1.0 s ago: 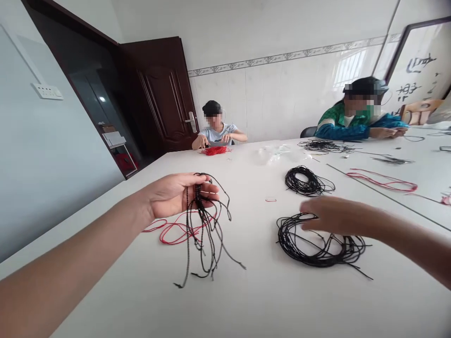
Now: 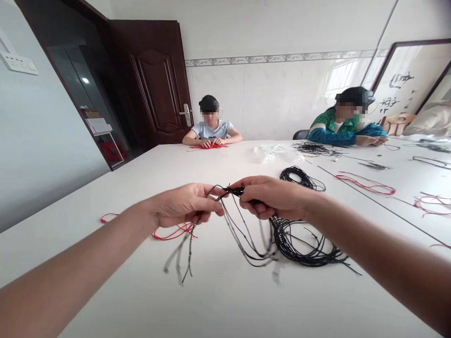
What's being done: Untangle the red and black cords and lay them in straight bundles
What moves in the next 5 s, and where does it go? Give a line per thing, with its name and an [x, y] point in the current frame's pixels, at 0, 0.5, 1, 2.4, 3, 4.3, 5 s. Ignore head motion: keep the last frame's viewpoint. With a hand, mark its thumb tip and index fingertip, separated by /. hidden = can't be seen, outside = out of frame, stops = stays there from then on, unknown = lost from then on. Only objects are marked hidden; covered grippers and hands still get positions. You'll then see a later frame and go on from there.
small bunch of black cords: [229, 221] [235, 226] [225, 233] [224, 219] [234, 213] [238, 215] [251, 196]
looped red cord: [173, 230] [173, 230] [173, 230] [173, 230] [173, 230] [173, 230] [160, 222]
left hand: [224, 207]/[227, 198] [221, 188]/[227, 201] [220, 201]/[224, 203] [216, 193]/[223, 194] [215, 191]/[222, 191] [215, 195]/[220, 193] [200, 211]/[200, 202]
right hand: [243, 199]/[230, 193] [227, 195]/[221, 183] [222, 202]/[222, 204] [251, 170]/[251, 172] [243, 176]/[246, 181] [229, 196]/[234, 205] [253, 167]/[258, 174]

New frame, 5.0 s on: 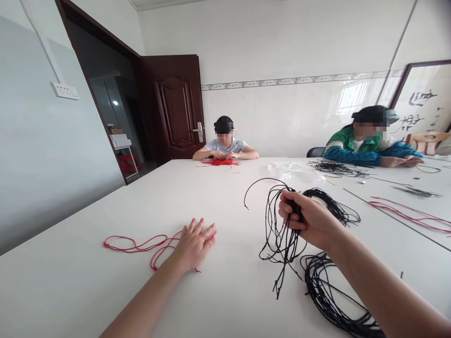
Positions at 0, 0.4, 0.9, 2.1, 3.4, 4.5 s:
small bunch of black cords: [282, 230] [269, 250] [257, 253] [253, 255] [251, 262] [259, 265]
left hand: [216, 239]/[215, 227] [237, 240]/[248, 243] [245, 251]/[246, 263] [237, 239]/[246, 239] [234, 236]/[241, 236] [232, 234]/[247, 236]
right hand: [283, 194]/[288, 202] [256, 220]/[261, 230] [242, 250]/[249, 257] [238, 263]/[234, 260] [245, 235]/[243, 244] [244, 247]/[247, 254]

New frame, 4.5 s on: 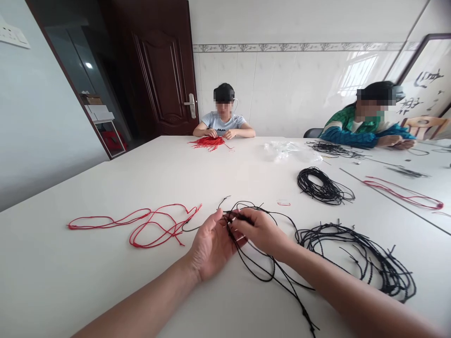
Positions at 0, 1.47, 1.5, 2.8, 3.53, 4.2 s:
thick bundle of black cords: [354, 260] [357, 255] [357, 255] [297, 225] [297, 212] [289, 237]
small bunch of black cords: [252, 242] [251, 242] [251, 243] [250, 257] [254, 256] [248, 255]
left hand: [224, 211]/[241, 212] [222, 212]/[232, 207] [222, 212]/[232, 207] [232, 221]/[239, 212] [227, 212]/[242, 211] [228, 212]/[242, 212]
right hand: [237, 224]/[240, 231] [350, 293]/[351, 292] [349, 292]/[350, 291] [288, 196]/[283, 187] [293, 194]/[286, 181] [271, 207]/[271, 204]

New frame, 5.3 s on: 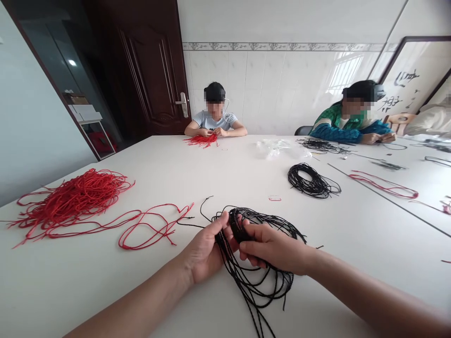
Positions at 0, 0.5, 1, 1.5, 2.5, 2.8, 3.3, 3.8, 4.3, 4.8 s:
thick bundle of black cords: [262, 235] [253, 241] [250, 245] [251, 242] [256, 248] [257, 248] [272, 250] [275, 255] [277, 246] [283, 238]
small bunch of black cords: [241, 268] [235, 261] [237, 260] [237, 259] [243, 266] [243, 267] [249, 267] [250, 271] [245, 261] [246, 259]
left hand: [228, 216]/[239, 222] [223, 214]/[228, 213] [230, 218]/[230, 213] [229, 219]/[228, 212] [240, 227]/[239, 219] [240, 227]/[236, 216] [251, 239]/[250, 229] [240, 225]/[247, 219] [231, 221]/[242, 214] [228, 222]/[243, 224]
right hand: [243, 247]/[246, 250] [244, 234]/[246, 240] [241, 246]/[244, 235] [261, 202]/[260, 204] [249, 223]/[252, 229] [252, 217]/[254, 224] [254, 211]/[255, 218] [246, 227]/[247, 231] [261, 215]/[261, 214] [270, 190]/[274, 201]

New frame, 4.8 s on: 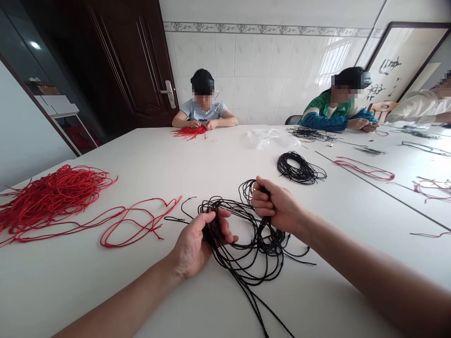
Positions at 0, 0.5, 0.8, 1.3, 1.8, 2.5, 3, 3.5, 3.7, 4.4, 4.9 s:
thick bundle of black cords: [268, 225] [268, 241] [265, 234] [268, 244] [257, 245] [260, 244] [261, 245] [260, 245] [257, 245] stops
small bunch of black cords: [231, 249] [235, 262] [234, 260] [238, 264] [228, 255] [227, 255] [228, 254] [227, 254] [227, 257] [234, 256] [237, 253]
left hand: [214, 213]/[229, 215] [230, 228]/[246, 237] [226, 221]/[239, 227] [233, 227]/[247, 236] [219, 213]/[229, 214] [221, 215]/[234, 214] [219, 215]/[228, 209] [216, 221]/[225, 208] [214, 225]/[226, 205] [227, 219]/[236, 221] [230, 223]/[241, 219]
right hand: [256, 179]/[260, 190] [236, 213]/[249, 215] [247, 204]/[251, 203] [238, 211]/[247, 212] [228, 234]/[225, 230] [234, 223]/[229, 224] [230, 242]/[229, 236] [229, 243]/[230, 239] [226, 253]/[235, 247] [227, 230]/[238, 231] [232, 239]/[231, 231]

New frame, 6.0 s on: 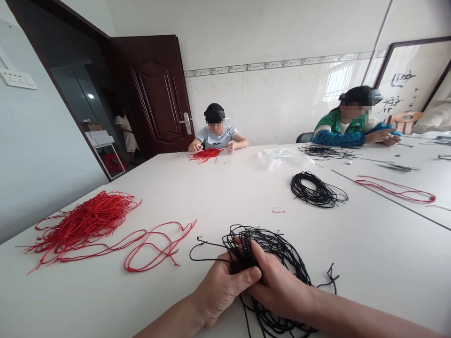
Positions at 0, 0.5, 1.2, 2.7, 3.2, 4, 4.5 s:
thick bundle of black cords: [275, 277] [275, 274] [269, 270] [260, 272] stops
small bunch of black cords: [254, 282] [256, 278] [250, 274] [246, 278] stops
left hand: [259, 268]/[263, 258] [256, 266]/[260, 258] [239, 244]/[253, 241] [245, 250]/[246, 242] [246, 258]/[243, 248] [248, 257]/[248, 247] [246, 252]/[249, 245]
right hand: [253, 280]/[240, 256] [251, 279]/[243, 264] [246, 277]/[236, 236] [247, 259]/[244, 243] [246, 252]/[245, 249] stops

